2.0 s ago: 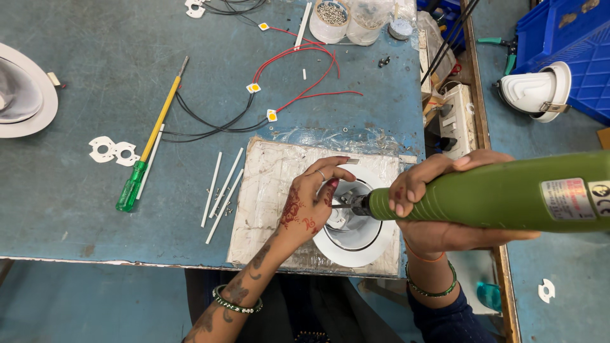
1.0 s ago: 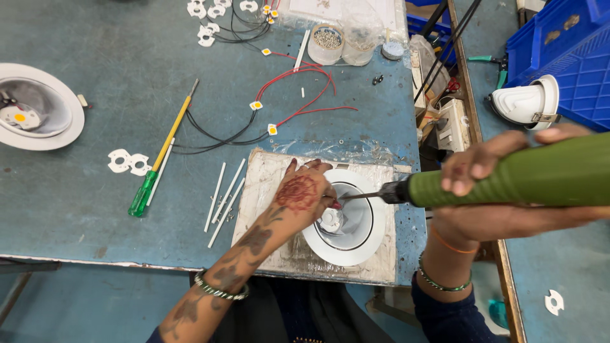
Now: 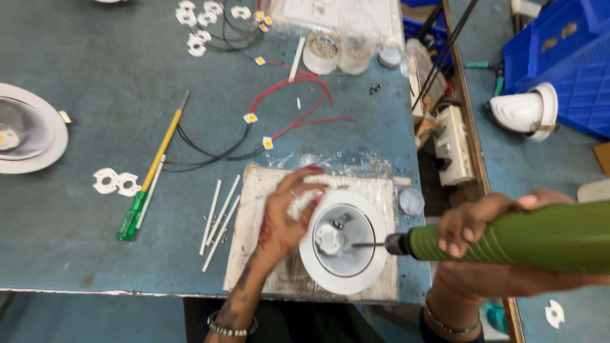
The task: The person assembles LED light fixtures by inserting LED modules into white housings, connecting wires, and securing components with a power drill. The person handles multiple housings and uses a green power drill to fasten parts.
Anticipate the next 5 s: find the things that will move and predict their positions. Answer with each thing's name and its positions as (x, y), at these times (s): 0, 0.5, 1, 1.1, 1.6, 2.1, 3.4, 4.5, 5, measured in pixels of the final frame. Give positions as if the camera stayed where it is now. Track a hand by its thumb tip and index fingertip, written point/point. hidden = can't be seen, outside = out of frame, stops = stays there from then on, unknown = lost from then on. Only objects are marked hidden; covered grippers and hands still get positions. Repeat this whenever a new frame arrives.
green electric screwdriver: (519, 238) (498, 241) (488, 244) (487, 243) (523, 244) (563, 248) (595, 183) stops
white round light housing: (344, 240) (343, 244) (342, 245) (341, 244) (343, 241) (346, 244) (339, 246) (283, 231) (339, 176)
left hand: (319, 203)/(325, 189) (321, 239)/(344, 228) (314, 239)/(344, 230) (312, 242)/(341, 230) (325, 257)/(338, 241) (290, 175)/(301, 168) (320, 221)/(306, 183) (273, 233)/(224, 171) (282, 203)/(260, 174)
right hand: outside/(523, 207) (571, 285)/(474, 212) (547, 290)/(454, 216) (550, 294)/(454, 219) outside/(527, 212) outside/(588, 219) (327, 264)/(322, 241) (356, 226)/(351, 205) (360, 168)/(372, 159)

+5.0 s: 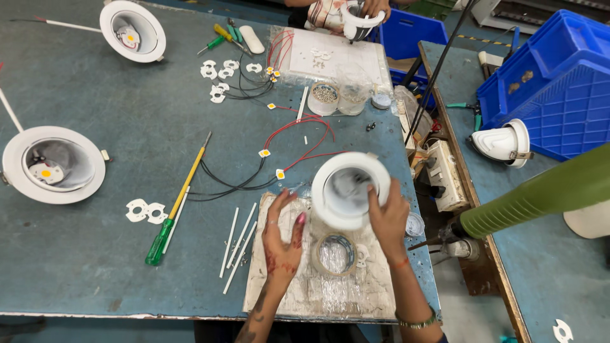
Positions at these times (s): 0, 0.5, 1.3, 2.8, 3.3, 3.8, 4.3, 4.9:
green electric screwdriver: (539, 195) (539, 195) (539, 195) (539, 195) (539, 195) (539, 195) (540, 203) (471, 177)
white round light housing: (351, 191) (358, 144) (354, 120) stops
white round light housing: (502, 143) (502, 143) (502, 143) (542, 294) (360, 251) (354, 238) (356, 232) (357, 226)
left hand: (303, 214)/(285, 189) (284, 226)/(288, 216) (287, 232)/(292, 224) (306, 246)/(308, 229) (340, 236)/(335, 211) (334, 238)/(332, 205) (339, 227)/(330, 199) (332, 236)/(359, 221)
right hand: (368, 183)/(378, 176) (375, 142)/(390, 134) (510, 261)/(507, 252) (553, 315)/(566, 299) (382, 290)/(369, 277) (565, 239)/(527, 195) (608, 179)/(576, 166) (541, 194)/(455, 163)

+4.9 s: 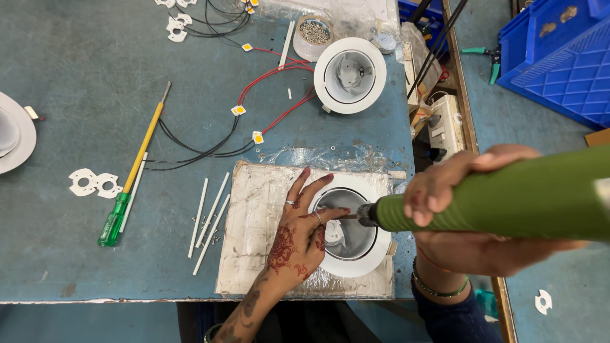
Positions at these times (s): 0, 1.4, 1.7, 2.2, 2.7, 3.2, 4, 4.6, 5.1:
green electric screwdriver: (505, 198) (465, 171) (480, 174) (608, 209) outside outside (534, 226) (511, 222) (518, 219)
left hand: (316, 225)/(348, 211) (314, 224)/(340, 197) (317, 229)/(336, 210) (325, 198)/(322, 176) (327, 200)/(329, 184) (336, 207)/(336, 199) (343, 196)/(343, 175) (337, 209)/(339, 206) (328, 219)/(343, 214)
right hand: (595, 229)/(483, 170) (506, 207)/(423, 154) (521, 212)/(432, 158) outside/(547, 184) outside outside (577, 269)/(480, 194) (546, 265)/(452, 195) (558, 258)/(460, 192)

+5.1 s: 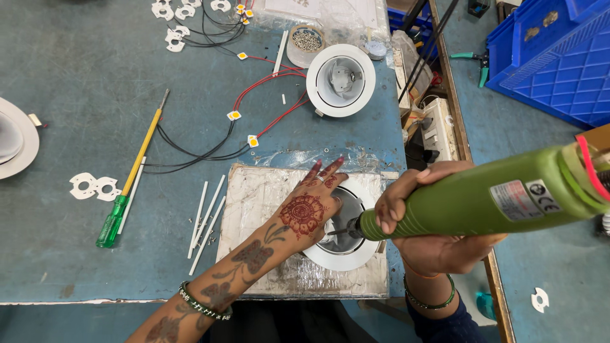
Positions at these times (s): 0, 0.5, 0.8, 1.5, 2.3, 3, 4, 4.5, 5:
green electric screwdriver: (477, 200) (494, 209) (549, 215) (597, 215) (480, 187) (534, 190) (608, 250) (568, 170) (568, 170)
white plastic LED holder plate: (324, 233) (324, 233) (324, 233) (324, 233) (324, 233) (324, 233) hidden hidden (329, 198)
left hand: (315, 219)/(330, 213) (325, 231)/(332, 225) (328, 229)/(335, 220) (302, 186)/(314, 173) (315, 196)/(310, 186) (307, 208)/(315, 203) (352, 202)/(351, 205) (348, 194)/(352, 196) (310, 198)/(316, 196)
right hand: (513, 233)/(429, 180) (523, 239)/(435, 176) (586, 244)/(482, 175) outside/(546, 166) (512, 214)/(431, 161) (572, 214)/(469, 159) outside/(606, 208) (570, 250)/(591, 236) (332, 217)/(327, 185)

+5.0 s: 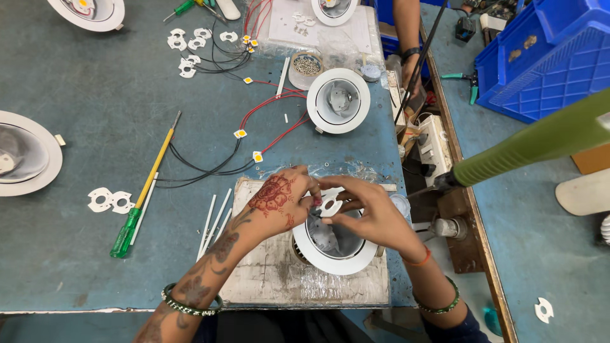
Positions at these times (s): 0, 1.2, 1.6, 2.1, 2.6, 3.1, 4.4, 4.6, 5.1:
white round light housing: (335, 232) (335, 232) (333, 219) (339, 222) (333, 224) (340, 206) (329, 202) stops
LED chips with red and black wires: (249, 145) (249, 145) (249, 145) (249, 145) (249, 145) (249, 145) (249, 145) (254, 145) (240, 120)
white plastic LED holder plate: (330, 203) hidden hidden hidden hidden hidden (353, 257) stops
left hand: (311, 200)/(316, 198) (278, 192)/(279, 201) (264, 202)/(266, 207) (263, 237)/(267, 241) (265, 243)/(268, 247) (287, 185)/(303, 186) (243, 172)/(223, 150) (222, 174)/(218, 158) (196, 133)/(204, 121)
right hand: (330, 215)/(325, 186) (384, 259)/(380, 246) (364, 217)/(356, 209) (350, 218)/(342, 216) (328, 269)/(327, 241) (360, 211)/(355, 207) (338, 206)/(339, 197) (338, 211)/(339, 201) (338, 211)/(341, 205)

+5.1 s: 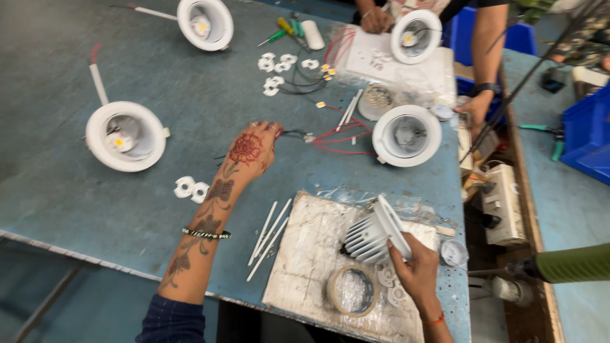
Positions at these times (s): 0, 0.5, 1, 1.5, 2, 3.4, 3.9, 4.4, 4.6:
white round light housing: (379, 232) (367, 234) (383, 215) (414, 148) (422, 135) (436, 161) stops
LED chips with red and black wires: (307, 137) (242, 201) (246, 198) stops
left hand: (267, 143)/(276, 134) (205, 244)/(211, 227) (246, 237)/(246, 220) (256, 239)/(256, 225) (257, 238)/(258, 226) unknown
right hand: (390, 241)/(393, 235) (370, 252)/(375, 238) (373, 243)/(375, 231) (400, 171)/(397, 160) (394, 153)/(401, 139) (434, 257)/(440, 253) outside outside outside

